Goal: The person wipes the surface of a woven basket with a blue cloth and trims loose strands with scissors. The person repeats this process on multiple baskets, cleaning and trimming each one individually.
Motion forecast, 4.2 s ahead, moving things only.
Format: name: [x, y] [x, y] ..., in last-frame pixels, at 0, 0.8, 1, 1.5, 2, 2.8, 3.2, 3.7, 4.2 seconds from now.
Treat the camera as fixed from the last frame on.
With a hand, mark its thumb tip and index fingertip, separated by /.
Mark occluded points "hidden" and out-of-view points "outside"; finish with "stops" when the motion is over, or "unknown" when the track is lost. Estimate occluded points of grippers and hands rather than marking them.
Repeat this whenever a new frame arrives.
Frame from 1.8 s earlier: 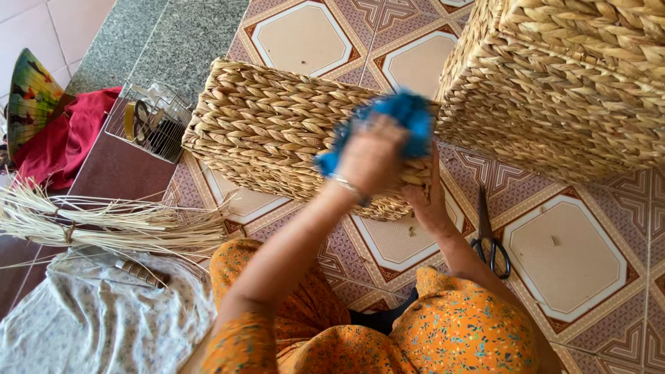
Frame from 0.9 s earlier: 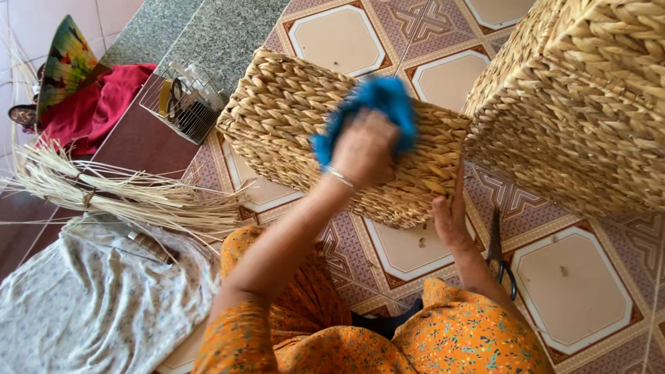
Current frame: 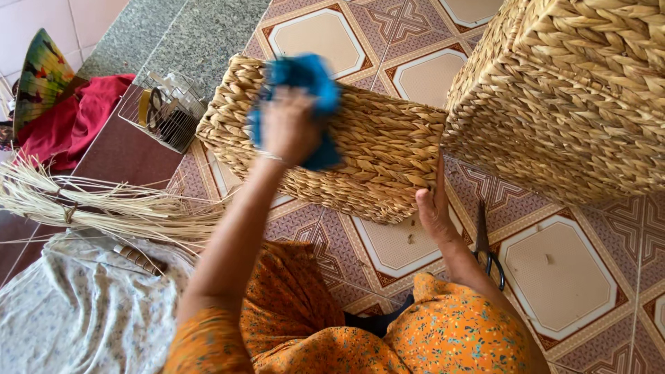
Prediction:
blue cloth: [301, 99] [246, 98] [329, 113] [306, 117] [370, 135] [260, 93] [430, 155] [248, 86] [439, 152]
small rectangular woven basket: [327, 140] [335, 147] [321, 142] [329, 149] [321, 144] [326, 140] [310, 136] [333, 137] [320, 131]
left hand: [321, 117]/[311, 108] [248, 100]/[238, 93] [352, 150]/[351, 138] [288, 130]/[292, 121] [387, 180]/[395, 155] [303, 128]/[293, 107] [457, 204]/[458, 181] [251, 100]/[236, 90] [462, 198]/[460, 179]
right hand: [424, 193]/[440, 152] [423, 189]/[442, 157] [426, 188]/[442, 160] [430, 193]/[439, 154] [419, 191]/[432, 158] [432, 181]/[441, 156] [425, 189]/[438, 159] [431, 181]/[447, 153] [428, 191]/[442, 156]

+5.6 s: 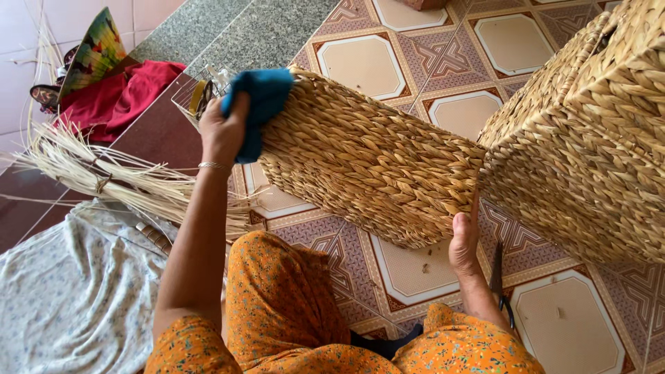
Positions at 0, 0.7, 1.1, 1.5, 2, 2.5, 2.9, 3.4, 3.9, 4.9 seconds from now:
blue cloth: [258, 106] [234, 144] [284, 164] [281, 128] [281, 156] [268, 145] [276, 140] [251, 143] [414, 140] [503, 184]
small rectangular woven basket: [369, 158] [380, 176] [366, 167] [355, 160] [356, 167] [364, 164] [367, 162] [379, 163] [382, 179] [382, 172]
left hand: [253, 101]/[247, 108] [224, 138]/[232, 126] [282, 169]/[283, 165] [280, 136]/[287, 132] [291, 157]/[290, 159] [284, 146]/[286, 146] [280, 141]/[287, 142] [275, 135]/[274, 140] [388, 103]/[402, 94] [318, 136]/[296, 98]
right hand: [461, 215]/[476, 188] [457, 200]/[483, 163] [385, 214]/[388, 156] [387, 209]/[392, 153] [381, 211]/[386, 154] [382, 210]/[385, 153] [378, 210]/[383, 152] [378, 210]/[386, 153] [412, 177]/[456, 111] [506, 186]/[495, 181]

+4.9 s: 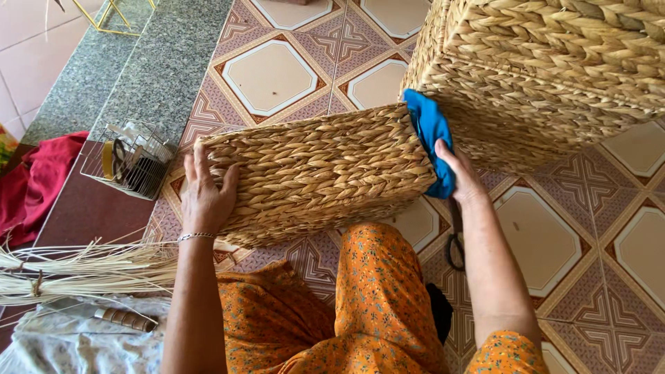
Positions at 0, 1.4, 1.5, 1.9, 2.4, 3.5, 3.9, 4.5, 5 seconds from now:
blue cloth: [430, 140] [231, 118] [273, 77] [184, 237] [229, 86] [154, 215] [219, 82] [222, 79] [148, 221]
small rectangular woven basket: [314, 175] [222, 185] [232, 184] [237, 149] [199, 171] [224, 137] [196, 178] [211, 179] [206, 159]
left hand: [235, 167]/[198, 139] [122, 185]/[142, 210] [120, 183]/[139, 212] [86, 179]/[115, 195] [83, 163]/[108, 187] [88, 170]/[107, 188] [80, 159]/[109, 179] [101, 164]/[127, 177] [95, 163]/[115, 149]
right hand: [432, 141]/[424, 140] [258, 153]/[255, 120] [269, 107]/[273, 76] [201, 306]/[167, 281] [217, 139]/[220, 97] [191, 273]/[158, 247] [218, 121]/[211, 89] [231, 103]/[235, 82] [187, 276]/[152, 255]

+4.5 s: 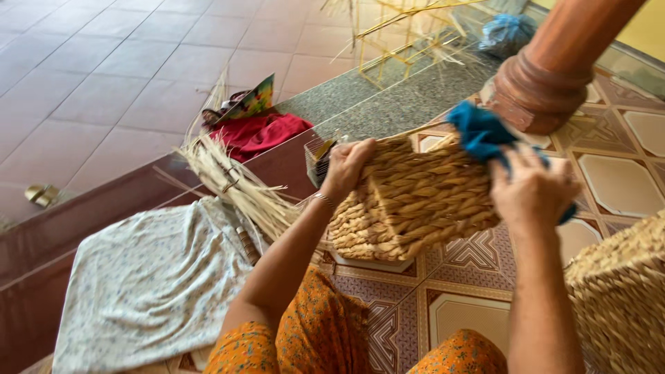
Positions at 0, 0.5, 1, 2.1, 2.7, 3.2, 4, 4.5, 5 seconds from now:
blue cloth: [494, 143] [390, 191] [481, 140] [389, 208] [546, 192] [569, 220] [445, 270] [434, 231] [506, 190]
small rectangular woven basket: [416, 195] [432, 181] [412, 192] [424, 167] [436, 181] [452, 196] [457, 215] [472, 219] [450, 231]
left hand: [369, 141]/[369, 157] [369, 138]/[379, 138] [381, 140]/[386, 140] [353, 131]/[352, 146] [381, 132]/[387, 125] [485, 132]/[437, 142] [362, 217]/[370, 217] [388, 213]/[388, 223] [379, 206]/[374, 227]
right hand: [486, 160]/[498, 150] [374, 240]/[372, 211] [467, 179]/[486, 168] [406, 223]/[401, 203] [570, 209]/[552, 199] [613, 241]/[578, 217] [470, 266]/[465, 250] [415, 264]/[415, 241] [476, 199]/[481, 191]

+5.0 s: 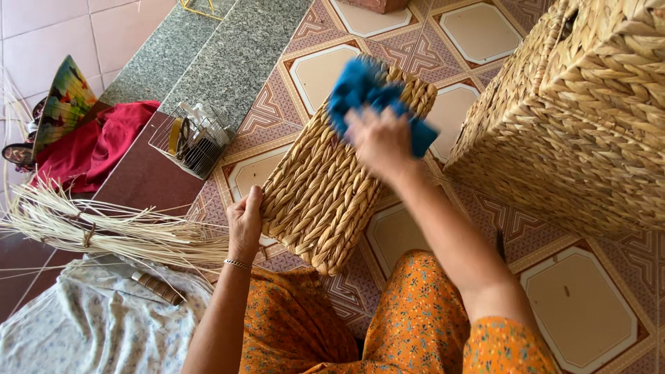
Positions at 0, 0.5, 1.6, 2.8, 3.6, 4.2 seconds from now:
blue cloth: [372, 104] [365, 110] hidden [308, 215] [326, 205] [413, 71]
small rectangular woven basket: [341, 171] [340, 165] [347, 189] [344, 141] [361, 151] [343, 164]
left hand: [256, 185]/[263, 209] [254, 189]/[257, 214] [278, 192]/[292, 199] [246, 190]/[261, 205] [258, 196]/[266, 215] [259, 190]/[262, 214]

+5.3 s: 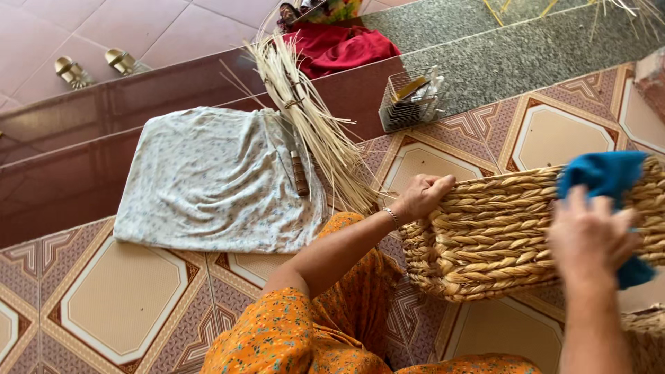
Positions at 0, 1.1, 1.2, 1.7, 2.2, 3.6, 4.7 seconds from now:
blue cloth: [605, 197] [472, 235] [472, 230] [627, 207] [535, 208] [621, 217] [456, 243]
small rectangular woven basket: [519, 231] [543, 225] [543, 228] [522, 239] [523, 230] [485, 260] [502, 249]
left hand: [452, 179]/[442, 202] [448, 181]/[451, 182] [448, 181]/[450, 186] [433, 186]/[429, 201] [433, 181]/[426, 196] [407, 209]/[394, 220] [407, 206]/[405, 190]
right hand: [559, 207]/[575, 204] [466, 270]/[462, 244] [482, 263]/[478, 242] [611, 214]/[617, 220] [564, 219]/[564, 226] [579, 222]/[582, 223] [449, 283]/[447, 265]

